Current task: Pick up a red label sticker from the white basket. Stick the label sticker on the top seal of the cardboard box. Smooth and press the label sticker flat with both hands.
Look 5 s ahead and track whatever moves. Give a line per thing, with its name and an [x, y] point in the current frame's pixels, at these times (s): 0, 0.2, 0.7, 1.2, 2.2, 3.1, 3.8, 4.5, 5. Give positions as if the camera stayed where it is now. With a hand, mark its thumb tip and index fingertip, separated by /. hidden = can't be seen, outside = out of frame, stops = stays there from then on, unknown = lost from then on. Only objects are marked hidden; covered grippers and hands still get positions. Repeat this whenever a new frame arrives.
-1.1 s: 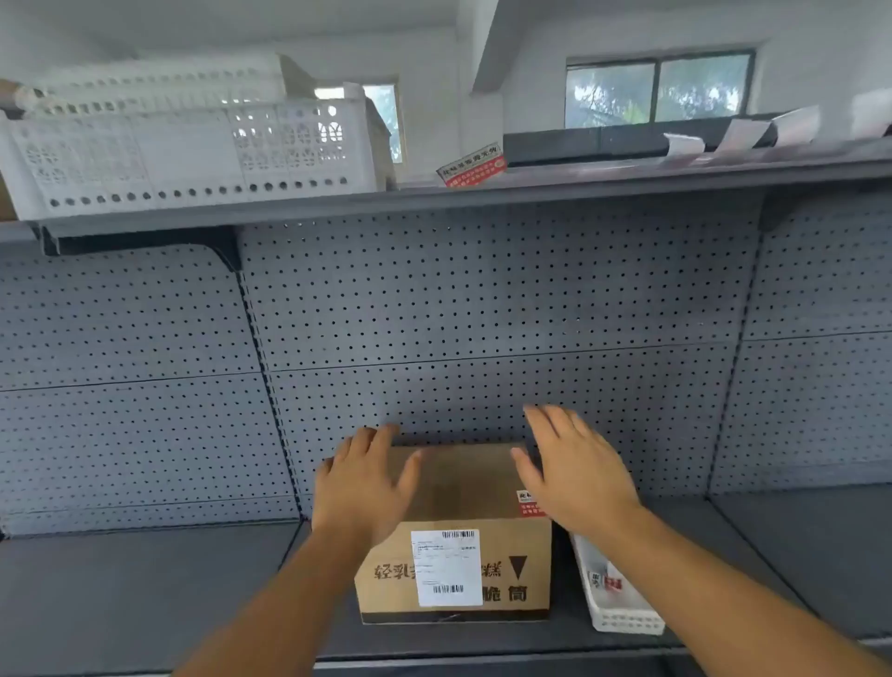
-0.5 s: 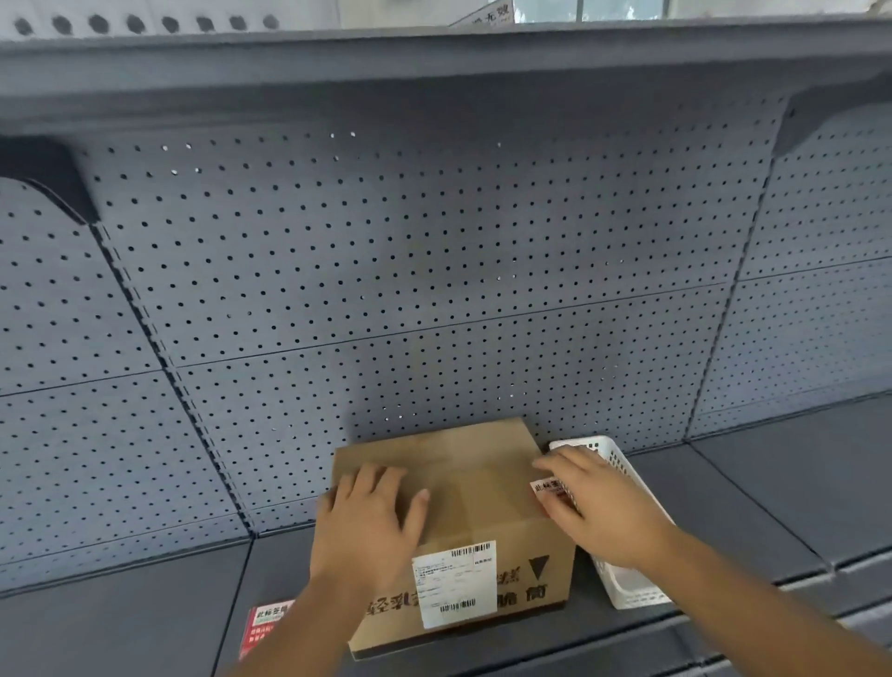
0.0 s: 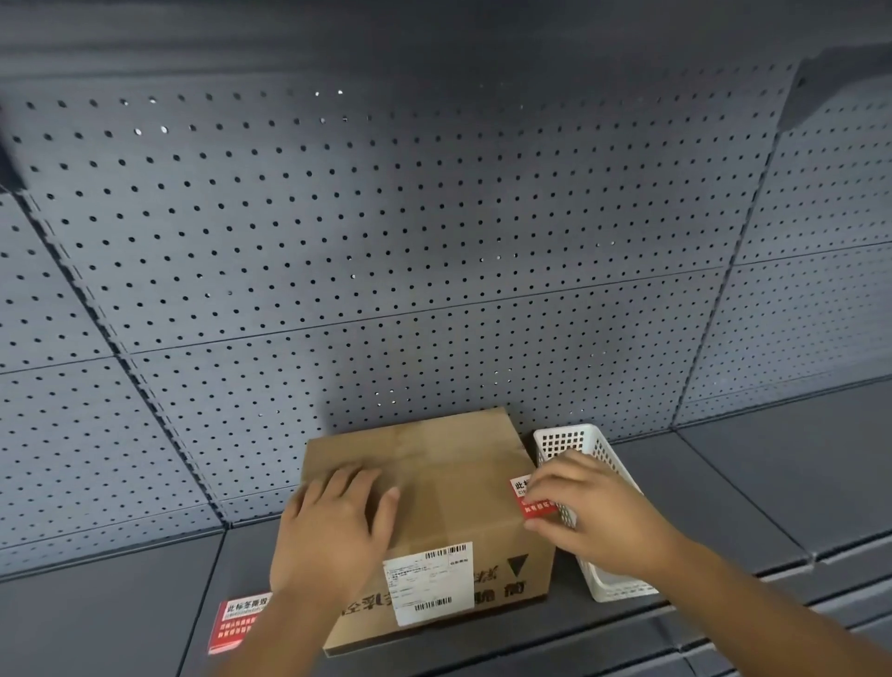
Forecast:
red and white label sticker: [534, 496] [530, 495] [531, 490] [545, 481] [579, 493] [510, 420] [423, 410] [414, 437] [413, 463]
left hand: [390, 491]/[378, 475] [390, 493]/[378, 474] [390, 492]/[378, 476] [389, 492]/[378, 477] [390, 494]/[378, 483] [401, 491]/[386, 466] [407, 421]/[416, 436] [387, 423]/[382, 452] [389, 445]/[365, 480]
right hand: [527, 522]/[525, 505] [528, 518]/[527, 513] [534, 504]/[533, 509] [568, 477]/[561, 490] [616, 491]/[604, 494] [525, 410]/[516, 421] [413, 442]/[420, 446] [432, 414]/[449, 443] [430, 440]/[460, 466]

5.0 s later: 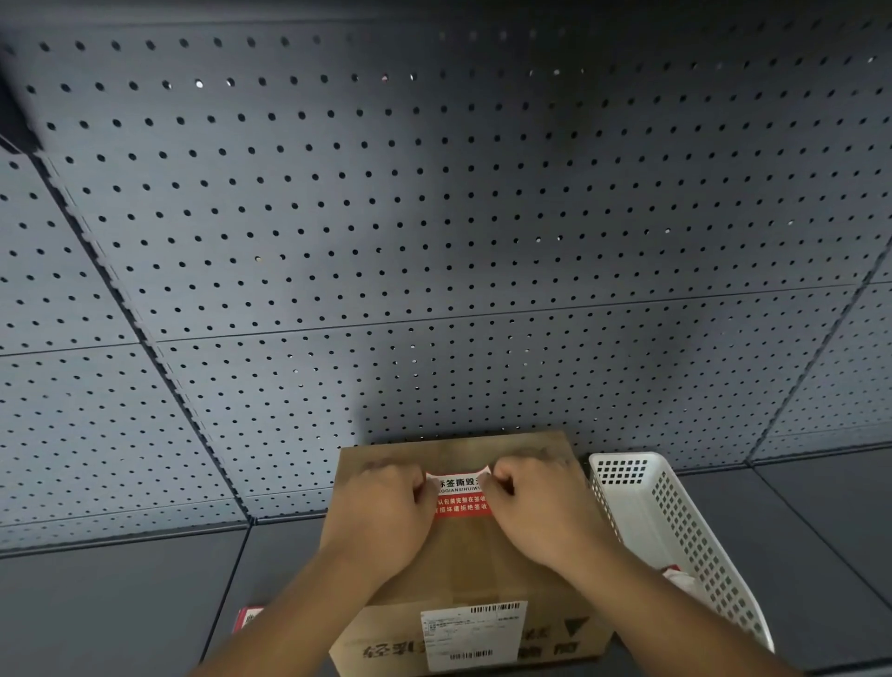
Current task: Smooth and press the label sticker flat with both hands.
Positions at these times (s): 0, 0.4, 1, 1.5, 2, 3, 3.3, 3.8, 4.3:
left hand: [434, 471]/[404, 512] [430, 482]/[402, 518] [427, 494]/[408, 504] [438, 501]/[457, 480] [421, 513]/[416, 496] [473, 626]/[446, 510] [467, 628]/[431, 527] [484, 616]/[450, 469] [486, 618]/[434, 476]
right hand: [481, 469]/[515, 504] [480, 470]/[511, 503] [480, 476]/[499, 479] [476, 492]/[461, 480] [494, 503]/[495, 481] [494, 531]/[492, 506] [497, 530]/[496, 520] [474, 539]/[467, 479] [483, 535]/[484, 478]

